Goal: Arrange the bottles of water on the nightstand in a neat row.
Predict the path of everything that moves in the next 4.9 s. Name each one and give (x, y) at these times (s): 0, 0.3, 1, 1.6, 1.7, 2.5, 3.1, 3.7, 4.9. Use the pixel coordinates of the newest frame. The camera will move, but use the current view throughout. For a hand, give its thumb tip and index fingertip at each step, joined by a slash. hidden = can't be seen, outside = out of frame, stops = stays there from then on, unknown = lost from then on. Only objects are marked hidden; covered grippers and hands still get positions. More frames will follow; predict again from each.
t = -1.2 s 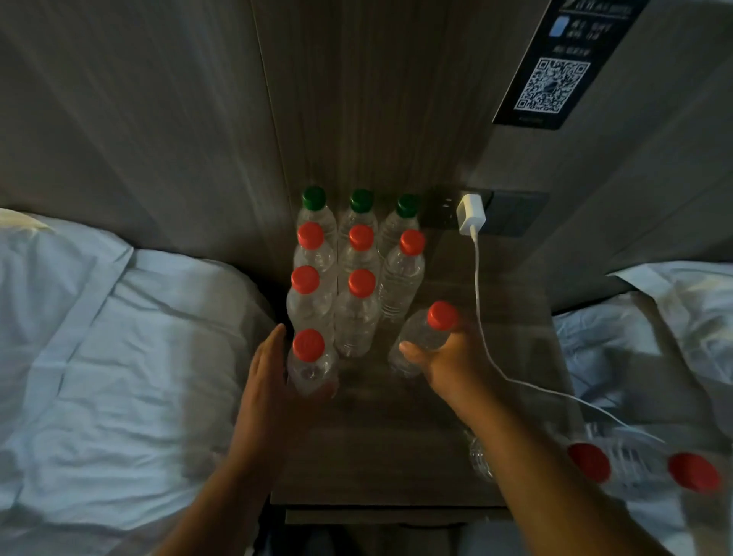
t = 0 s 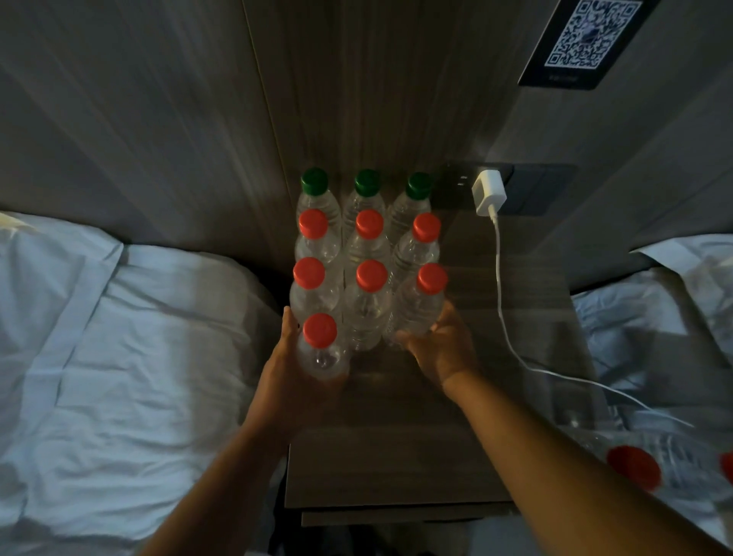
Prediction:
clear bottle with red cap: (593, 452) (593, 452) (593, 452) (593, 452) (593, 452) (605, 476) (533, 441) (386, 367) (368, 358)
clear bottle with red cap: (676, 463) (676, 463) (676, 463) (676, 463) (676, 463) (671, 469) (616, 443) (451, 359) (424, 351)
left hand: (355, 363)/(316, 305) (346, 372)/(321, 330) (355, 371)/(334, 337) (350, 388)/(329, 339) (335, 407)/(332, 374) (687, 522)/(631, 450) (583, 470)/(572, 433) (430, 376)/(407, 362) (371, 379)/(317, 327)
right hand: (394, 332)/(402, 309) (398, 329)/(404, 305) (394, 326)/(403, 293) (402, 328)/(421, 310) (422, 345)/(435, 330) outside (670, 472)/(676, 456) (465, 373)/(476, 358) (408, 373)/(424, 331)

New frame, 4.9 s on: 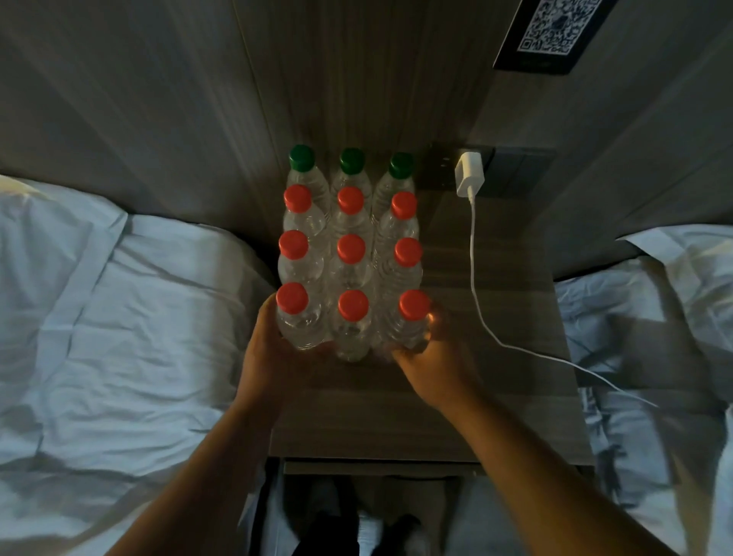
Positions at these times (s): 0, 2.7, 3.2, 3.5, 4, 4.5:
clear bottle with red cap: (302, 321) (297, 326) (297, 326) (297, 326) (295, 317) (293, 309)

